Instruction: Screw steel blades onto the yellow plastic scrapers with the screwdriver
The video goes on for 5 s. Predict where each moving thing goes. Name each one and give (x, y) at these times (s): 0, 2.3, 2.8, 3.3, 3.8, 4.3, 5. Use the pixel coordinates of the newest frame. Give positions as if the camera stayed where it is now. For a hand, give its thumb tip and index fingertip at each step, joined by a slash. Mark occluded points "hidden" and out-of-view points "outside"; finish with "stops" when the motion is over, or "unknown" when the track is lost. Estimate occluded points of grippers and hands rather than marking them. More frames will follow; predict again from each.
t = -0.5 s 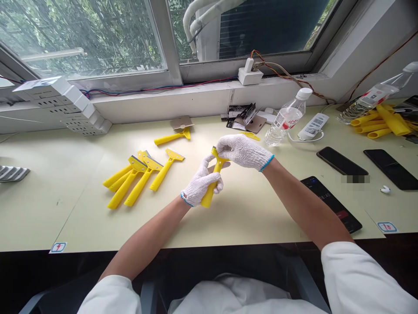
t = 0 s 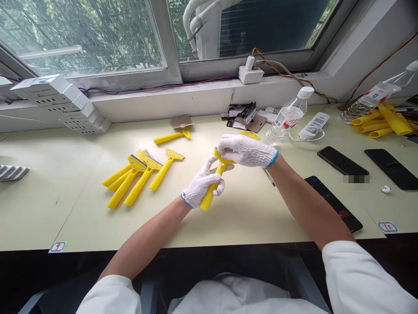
screwdriver with red and purple handle: (268, 177) (257, 163) (261, 119) (257, 123) (248, 127) (233, 149) (233, 140)
left hand: (224, 177)/(222, 153) (218, 172)/(212, 150) (217, 172)/(208, 153) (217, 174)/(214, 155) stops
right hand: (222, 154)/(225, 156) (247, 144)/(255, 145) (274, 93)/(280, 95) (267, 103)/(274, 98) (249, 115)/(261, 107) (231, 157)/(232, 152) (230, 138)/(236, 125)

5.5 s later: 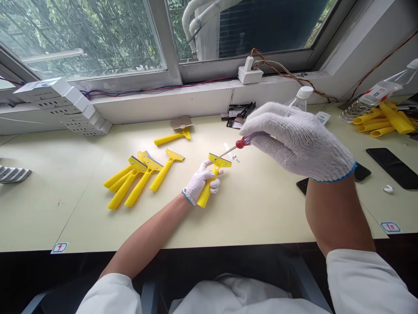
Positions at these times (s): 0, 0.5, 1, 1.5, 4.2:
screwdriver with red and purple handle: (240, 144) (244, 149) (246, 152) (240, 150) (237, 147)
right hand: (254, 136)/(243, 141) (247, 144)/(254, 147) (251, 145)/(261, 147) (247, 144)/(249, 142) (238, 140)/(242, 137)

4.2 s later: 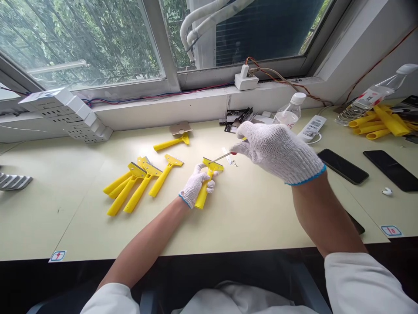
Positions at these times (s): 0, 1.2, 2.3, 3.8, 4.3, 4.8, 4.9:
yellow plastic scraper: (206, 184) (206, 185) (208, 185) (171, 180) (175, 179) stops
screwdriver with red and purple handle: (233, 153) (236, 151) (245, 149) (250, 159) stops
steel blade: (226, 154) (226, 154) (226, 154) (226, 154) (220, 158) (215, 161) (214, 162)
left hand: (212, 181)/(208, 166) (213, 181)/(209, 166) (213, 181)/(210, 164) (177, 173)/(181, 170) (184, 166)/(181, 162) unknown
right hand: (234, 146)/(238, 143) (240, 143)/(244, 145) (248, 136)/(252, 145) (227, 157)/(230, 151) unknown

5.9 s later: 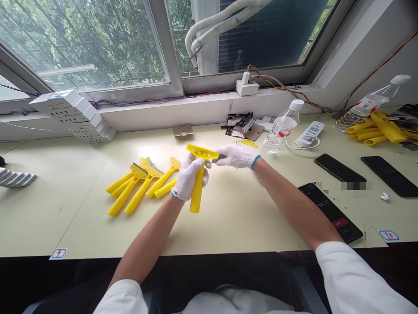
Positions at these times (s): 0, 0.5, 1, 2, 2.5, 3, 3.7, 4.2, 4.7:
yellow plastic scraper: (199, 178) (217, 197) (214, 200) (213, 203) (213, 202) (213, 201) (213, 197) stops
steel blade: (219, 159) (228, 171) (225, 177) (225, 181) (227, 180) (226, 179) (218, 173) (216, 171) (214, 168)
yellow plastic clamp plate: (248, 142) (248, 142) (248, 142) (244, 141) (239, 143) (231, 146) (222, 168) (215, 172) (215, 173)
left hand: (206, 158)/(205, 157) (229, 183)/(227, 182) (228, 181)/(225, 188) (230, 184)/(224, 192) (232, 189)/(226, 193) (230, 191)/(224, 196) (225, 182)/(223, 185) (225, 180)/(224, 178) (222, 177)/(223, 177)
right hand: (219, 163)/(216, 164) (221, 173)/(219, 170) (219, 176)/(217, 174) (249, 144)/(249, 139) unknown

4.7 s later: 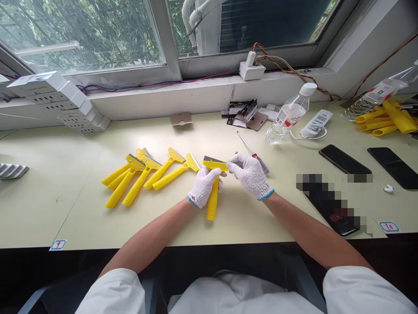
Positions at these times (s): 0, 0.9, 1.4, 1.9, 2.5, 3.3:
steel blade: (215, 160) (216, 161) (214, 161) (220, 164) (224, 165) (230, 175)
yellow plastic clamp plate: (216, 165) (215, 164) (214, 165) (218, 167) (223, 169) (229, 177)
left hand: (223, 168)/(223, 169) (221, 167)/(222, 172) (221, 168)/(221, 173) (221, 170)/(221, 173) (224, 172)/(224, 178) (229, 182)/(228, 190)
right hand: (228, 164)/(228, 167) (226, 168)/(228, 171) (227, 168)/(225, 168) (247, 153)/(243, 151) (240, 159)/(242, 162) (237, 161)/(238, 162)

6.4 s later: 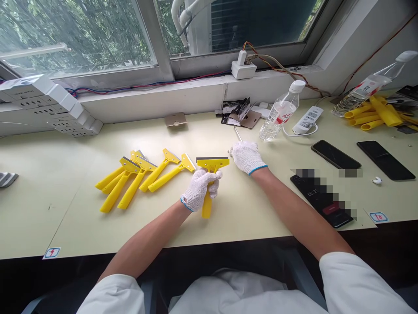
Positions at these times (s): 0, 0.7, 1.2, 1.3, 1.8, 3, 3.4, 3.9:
yellow plastic scraper: (209, 188) (207, 185) (209, 189) (209, 189) (208, 190) (205, 197) stops
steel blade: (213, 158) (209, 157) (214, 161) (215, 161) (218, 163) (215, 171) stops
yellow plastic clamp plate: (213, 163) (209, 162) (214, 166) (215, 166) (218, 167) (215, 176) stops
left hand: (220, 177)/(218, 176) (218, 176)/(218, 175) (219, 182)/(216, 184) (219, 182)/(219, 183) (221, 183)/(225, 182) (224, 185)/(223, 187) (224, 185)/(226, 186) (223, 183)/(224, 183)
right hand: (236, 152)/(235, 153) (227, 162)/(223, 165) (226, 168)/(224, 169) (227, 168)/(224, 170) (227, 172)/(226, 164) (229, 176)/(234, 179) (231, 176)/(236, 182) (230, 173)/(234, 178)

